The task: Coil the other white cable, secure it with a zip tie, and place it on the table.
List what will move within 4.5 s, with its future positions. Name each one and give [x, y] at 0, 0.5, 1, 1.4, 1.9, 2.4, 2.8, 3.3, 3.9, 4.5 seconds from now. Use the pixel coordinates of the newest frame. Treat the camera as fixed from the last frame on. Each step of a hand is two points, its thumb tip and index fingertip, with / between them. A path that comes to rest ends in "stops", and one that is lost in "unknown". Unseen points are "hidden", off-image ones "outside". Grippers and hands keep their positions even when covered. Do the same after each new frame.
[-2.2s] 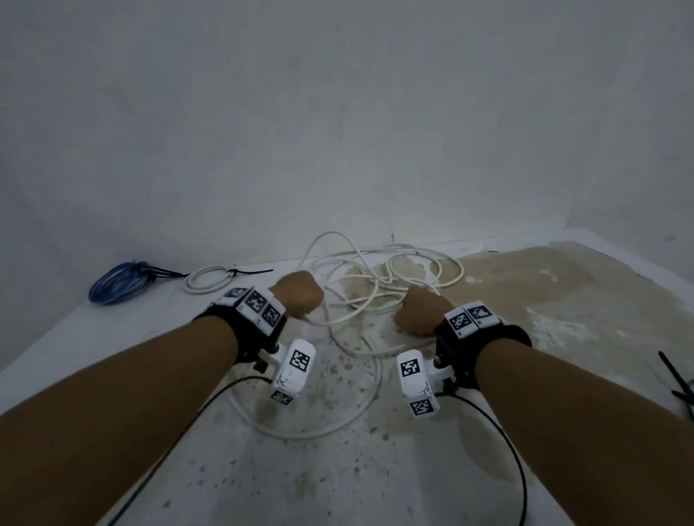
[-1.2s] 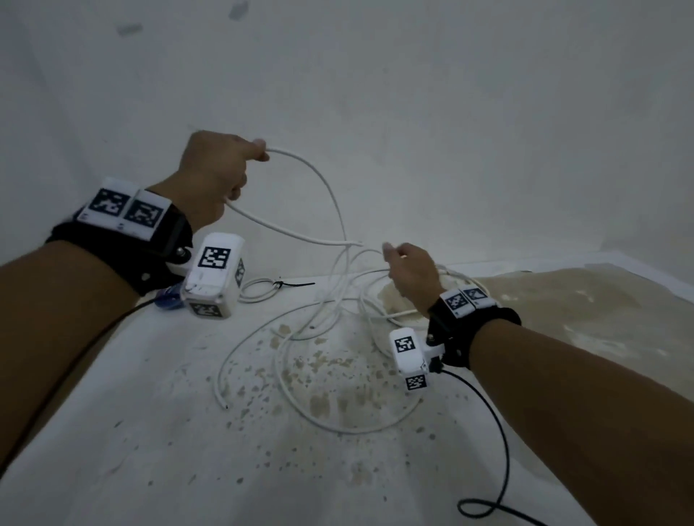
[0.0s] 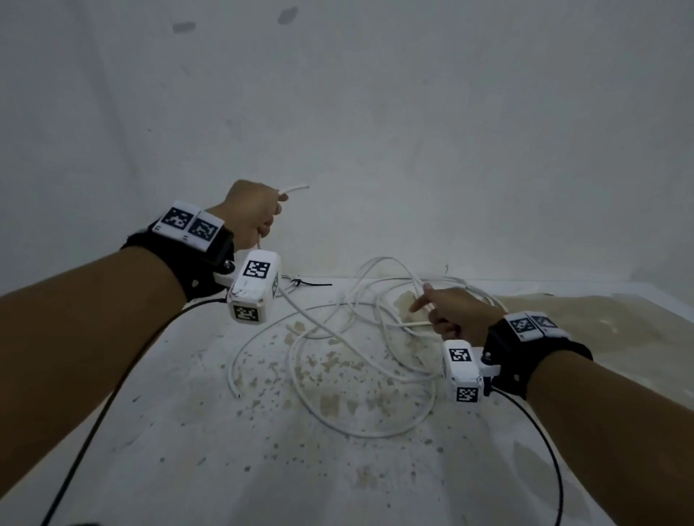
white cable: [347, 342] [358, 251] [353, 244] [350, 221] [387, 249] [380, 271] [351, 297] [356, 346] [293, 229] [282, 197]
long loose white cable: [390, 298] [390, 298] [390, 298] [390, 298] [390, 298] [390, 298] [390, 298] [390, 298] [372, 313] [341, 329]
left hand: [272, 197]/[287, 204] [337, 216]/[338, 221] [260, 176]/[266, 173] [282, 110]/[298, 132] [311, 213]/[319, 218] [314, 258]/[320, 258] [315, 265]/[314, 278] [291, 343]/[291, 348] [211, 134]/[230, 147] [178, 80]/[198, 88]
right hand: [425, 282]/[415, 312] [367, 255]/[352, 271] [416, 297]/[419, 316] [423, 288]/[429, 302] [449, 300]/[462, 304] [419, 308]/[440, 286] [372, 292]/[378, 291] [408, 302]/[415, 306] [432, 303]/[449, 304] [356, 304]/[367, 297]

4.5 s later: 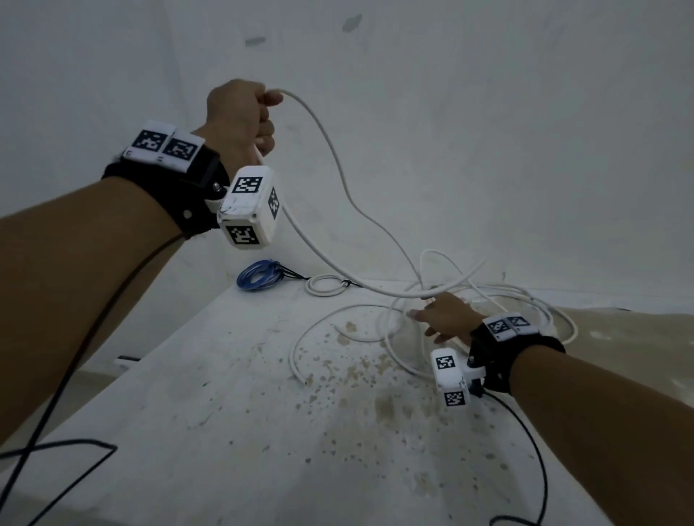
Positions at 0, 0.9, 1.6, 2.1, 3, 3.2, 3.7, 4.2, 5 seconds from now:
white cable: [347, 201] [375, 128] [437, 245] [402, 188] [332, 228] [336, 229] [410, 216] [417, 332] [395, 322]
left hand: [260, 93]/[278, 100] [253, 133]/[273, 142] [418, 230]/[418, 230] [377, 156]/[384, 186] [229, 144]/[252, 156] [251, 166]/[270, 171] [334, 145]/[347, 146] [349, 307]/[351, 310] [341, 266]/[352, 272]
right hand: [410, 309]/[421, 302] [462, 202]/[453, 215] [467, 198]/[455, 202] [390, 298]/[398, 308] [401, 261]/[413, 269] [423, 259]/[440, 275] [488, 260]/[487, 259] [478, 270]/[464, 287] [447, 265]/[439, 282]

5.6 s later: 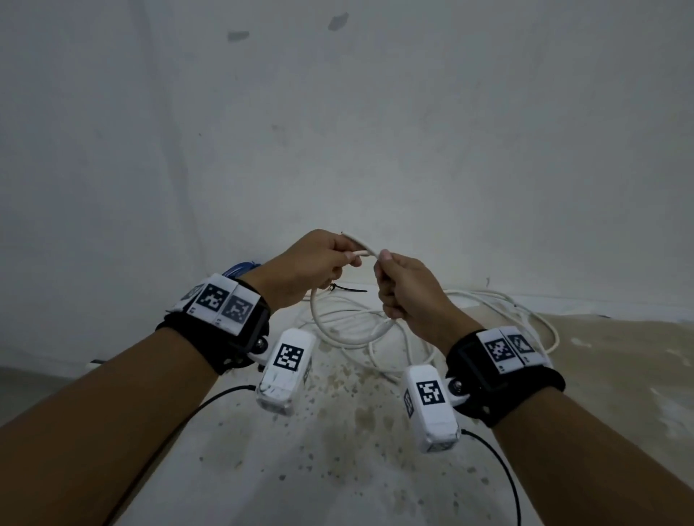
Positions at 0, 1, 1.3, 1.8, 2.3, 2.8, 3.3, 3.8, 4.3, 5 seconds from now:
white cable: [352, 304] [352, 292] [353, 294] [369, 299] [395, 221] [425, 239] [424, 244] [397, 262] [390, 267] [387, 267]
left hand: [354, 251]/[363, 263] [359, 226]/[364, 245] [361, 228]/[364, 247] [376, 231]/[376, 255] [369, 290]/[376, 329] [398, 272]/[417, 260] [415, 270]/[397, 249] [357, 245]/[373, 251] [356, 236]/[365, 243] [374, 223]/[383, 234]
right hand: [383, 250]/[383, 278] [384, 231]/[379, 257] [388, 237]/[380, 262] [374, 246]/[376, 270] [431, 193]/[420, 212] [472, 225]/[458, 238] [482, 223]/[469, 233] [437, 250]/[428, 267] [427, 247]/[424, 267] [411, 252]/[413, 273]

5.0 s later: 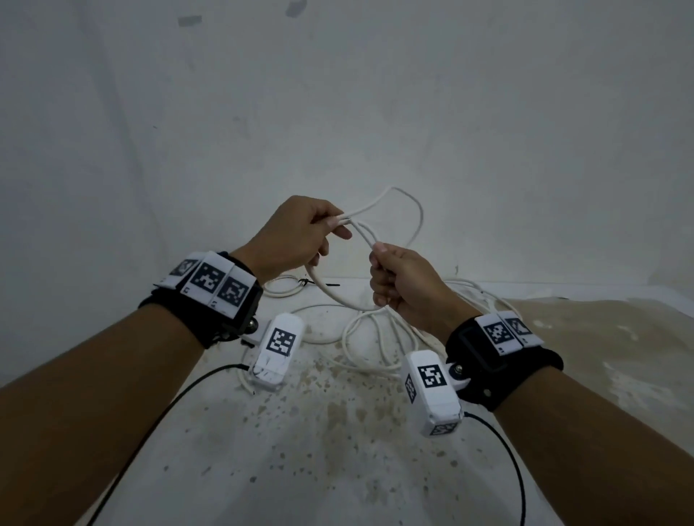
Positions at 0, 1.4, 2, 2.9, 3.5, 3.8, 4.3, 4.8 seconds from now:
white cable: [352, 260] [344, 248] [343, 257] [387, 224] [380, 227] [373, 204] [365, 229] [357, 237]
left hand: [338, 216]/[348, 227] [354, 175]/[344, 211] [359, 182]/[351, 213] [348, 230]/[361, 238] [333, 196]/[355, 212] [336, 179]/[346, 196] [331, 202]/[346, 203] [328, 187]/[345, 208]
right hand: [376, 244]/[379, 265] [376, 206]/[363, 229] [365, 209]/[364, 235] [437, 203]/[423, 223] [425, 209]/[412, 231] [420, 182]/[408, 204] [406, 207]/[397, 231] [395, 209]/[392, 235]

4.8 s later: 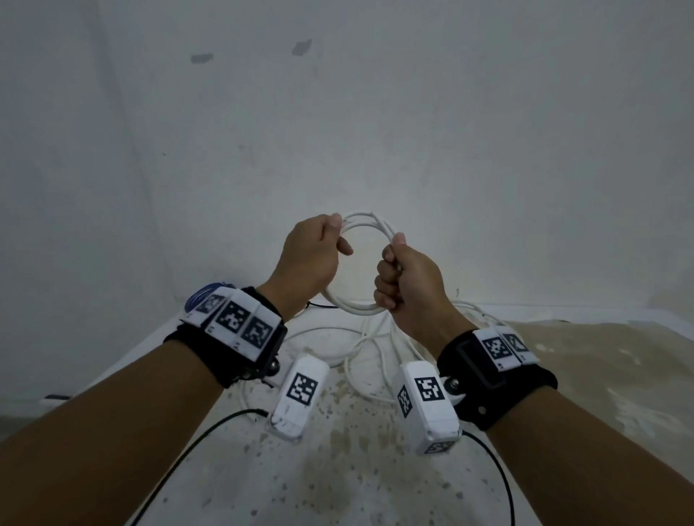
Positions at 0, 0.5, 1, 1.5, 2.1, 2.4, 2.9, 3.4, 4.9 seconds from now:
white cable: [360, 264] [351, 269] [356, 268] [359, 270] [364, 271] [354, 283] [357, 281] [361, 277] [378, 265]
left hand: [333, 216]/[349, 235] [332, 231]/[340, 229] [354, 223]/[360, 214] [347, 220]/[355, 229] [346, 218]/[356, 227] [357, 232]/[373, 236] [372, 220]/[361, 248] [364, 208]/[356, 241] [332, 239]/[350, 240]
right hand: [397, 236]/[394, 262] [387, 244]/[390, 269] [389, 238]/[373, 256] [395, 241]/[373, 262] [394, 229]/[377, 255] [394, 243]/[386, 271] [421, 225]/[403, 256] [394, 236]/[373, 251] [420, 242]/[409, 262]

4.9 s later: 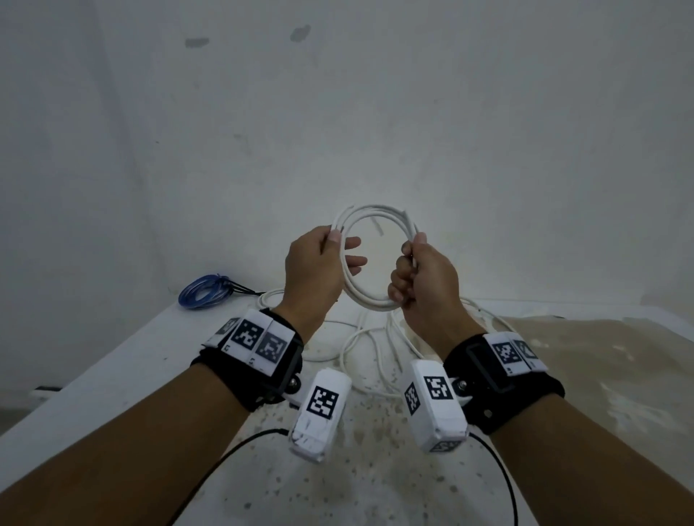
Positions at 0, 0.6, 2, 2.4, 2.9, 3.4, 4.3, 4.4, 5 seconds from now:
white cable: [375, 257] [361, 257] [346, 291] [362, 269] [358, 272] [344, 302] [369, 310] [382, 318] [503, 380]
left hand: [329, 231]/[348, 232] [344, 207]/[361, 199] [365, 227]/[366, 235] [323, 232]/[333, 233] [324, 232]/[342, 227] [366, 240]/[372, 253] [366, 255]/[371, 259] [378, 265]/[378, 274] [502, 321]/[501, 332]
right hand: [418, 234]/[407, 255] [397, 225]/[393, 252] [385, 237]/[371, 266] [407, 239]/[387, 259] [398, 243]/[378, 261] [371, 248]/[359, 276] [395, 263]/[389, 291] [406, 270]/[400, 299] [566, 328]/[558, 371]

